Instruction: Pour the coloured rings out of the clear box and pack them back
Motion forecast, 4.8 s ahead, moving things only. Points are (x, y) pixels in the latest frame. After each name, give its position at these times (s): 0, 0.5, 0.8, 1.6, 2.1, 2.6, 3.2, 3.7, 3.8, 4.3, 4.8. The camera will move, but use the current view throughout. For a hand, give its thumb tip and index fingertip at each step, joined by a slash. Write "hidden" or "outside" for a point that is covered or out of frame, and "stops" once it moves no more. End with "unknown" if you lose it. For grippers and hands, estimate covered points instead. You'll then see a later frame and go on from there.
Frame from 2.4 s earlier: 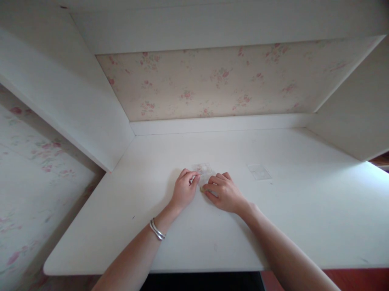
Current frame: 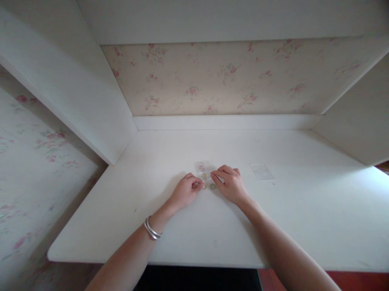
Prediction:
yellow ring: (204, 187) (204, 186) (203, 187) (204, 176) stops
left hand: (202, 185)/(204, 186) (200, 173)/(200, 175) (201, 169)/(203, 170) (203, 188)/(205, 190) (203, 188)/(203, 192) (204, 173)/(205, 174) (201, 178)/(204, 178) (208, 185)/(211, 183) (211, 189)/(213, 188) (212, 187)/(213, 191) (210, 174)/(211, 175)
right hand: (214, 175)/(211, 176) (208, 186)/(206, 187) (208, 188)/(204, 190) (210, 173)/(207, 173) (217, 170)/(215, 170) (217, 187)/(215, 186) (215, 187)/(212, 189) (215, 176)/(211, 175) (215, 176)/(211, 175) (219, 175)/(215, 175) (215, 191)/(214, 193)

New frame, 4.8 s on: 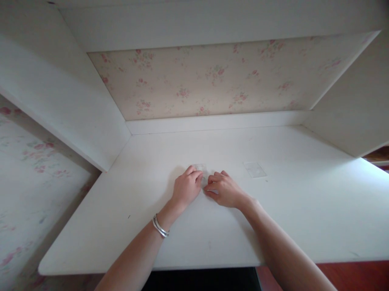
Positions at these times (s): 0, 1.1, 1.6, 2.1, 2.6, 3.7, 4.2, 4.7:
green ring: (205, 188) (201, 178) hidden hidden hidden hidden hidden hidden
blue ring: (214, 186) (214, 186) (214, 186) (217, 184) (217, 185) (212, 185) (213, 185) (208, 169)
left hand: (202, 175)/(204, 176) (195, 178)/(197, 178) (209, 188)/(211, 187) (217, 188)/(216, 190) (214, 183)/(215, 184) (205, 180)/(207, 180) (203, 181)/(205, 182) (215, 190)/(217, 188)
right hand: (208, 192)/(207, 194) (207, 175)/(205, 176) (222, 164)/(218, 164) (226, 165)/(221, 165) (222, 177)/(218, 179) (218, 187)/(213, 190) (219, 184)/(214, 187) (212, 170)/(208, 170)

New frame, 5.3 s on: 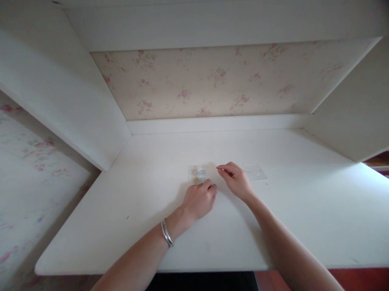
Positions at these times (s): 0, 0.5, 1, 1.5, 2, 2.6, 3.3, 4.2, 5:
purple ring: hidden hidden (215, 188) (215, 186) (215, 187) (215, 187) (218, 189) (214, 187) (201, 168)
left hand: (215, 191)/(215, 192) (214, 190)/(215, 193) (208, 179)/(209, 179) (202, 170)/(204, 170) (210, 190)/(213, 190) (211, 191)/(213, 190) (217, 189)/(217, 192) (191, 167)/(192, 168) (186, 177)/(189, 178)
right hand: (220, 169)/(216, 169) (222, 175)/(217, 175) (222, 188)/(215, 189) (220, 187)/(216, 191) (213, 173)/(209, 174) (224, 169)/(220, 170) (224, 177)/(220, 178) (219, 189)/(217, 192) (204, 168)/(202, 168)

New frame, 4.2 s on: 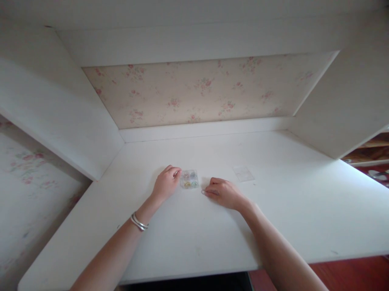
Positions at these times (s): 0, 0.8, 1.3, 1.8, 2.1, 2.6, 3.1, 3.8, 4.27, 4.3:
clear plastic lid: (244, 174) (244, 174) (239, 174) (237, 169) (230, 170) (194, 176) (191, 180) (189, 181) stops
purple ring: (204, 191) (190, 172) (188, 177) (188, 177) (188, 177) hidden hidden hidden hidden hidden
left hand: (180, 172)/(182, 173) (176, 183)/(180, 183) (176, 182)/(179, 183) (176, 183)/(179, 183) (176, 182)/(178, 181) (187, 195)/(177, 170) (188, 194)/(180, 170) (187, 196)/(182, 174) stops
right hand: (208, 193)/(206, 195) (193, 173)/(191, 173) (226, 173)/(228, 170) (236, 175)/(239, 173) (233, 169)/(230, 170) (203, 175)/(203, 171) (200, 179)/(197, 177) (198, 182)/(194, 179) stops

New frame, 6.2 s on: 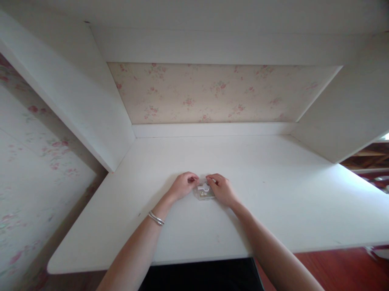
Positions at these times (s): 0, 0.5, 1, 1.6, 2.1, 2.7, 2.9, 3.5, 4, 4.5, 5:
clear plastic box: (204, 190) (204, 190) (203, 189) (204, 189) (204, 188) (204, 189) (205, 188) (220, 170) (269, 160) (270, 162) (270, 162)
clear plastic lid: (204, 188) (204, 187) (203, 187) (204, 187) (204, 187) (205, 188) (205, 187) (220, 168) (269, 158) (270, 162) (270, 162)
left hand: (199, 181)/(200, 179) (205, 192)/(204, 179) (206, 200)/(205, 180) (204, 203)/(204, 179) (204, 203)/(204, 179) (204, 204)/(204, 179) (205, 203)/(204, 177) (205, 202)/(202, 172) (206, 198)/(204, 179) (203, 192)/(202, 172) (198, 192)/(208, 180)
right hand: (210, 178)/(205, 179) (210, 178)/(205, 179) (209, 178)/(205, 179) (211, 177)/(208, 177) (209, 184)/(207, 176) (211, 199)/(208, 178) (206, 196)/(207, 176) (220, 176)/(221, 161) (266, 161)/(272, 154) (211, 178)/(208, 175) (189, 200)/(189, 196)

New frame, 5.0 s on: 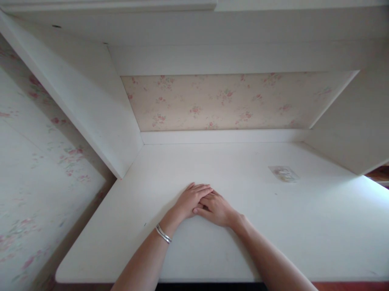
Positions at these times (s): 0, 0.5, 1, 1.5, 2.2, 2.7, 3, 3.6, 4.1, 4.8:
right hand: (195, 212)/(196, 208) (195, 222)/(193, 203) stops

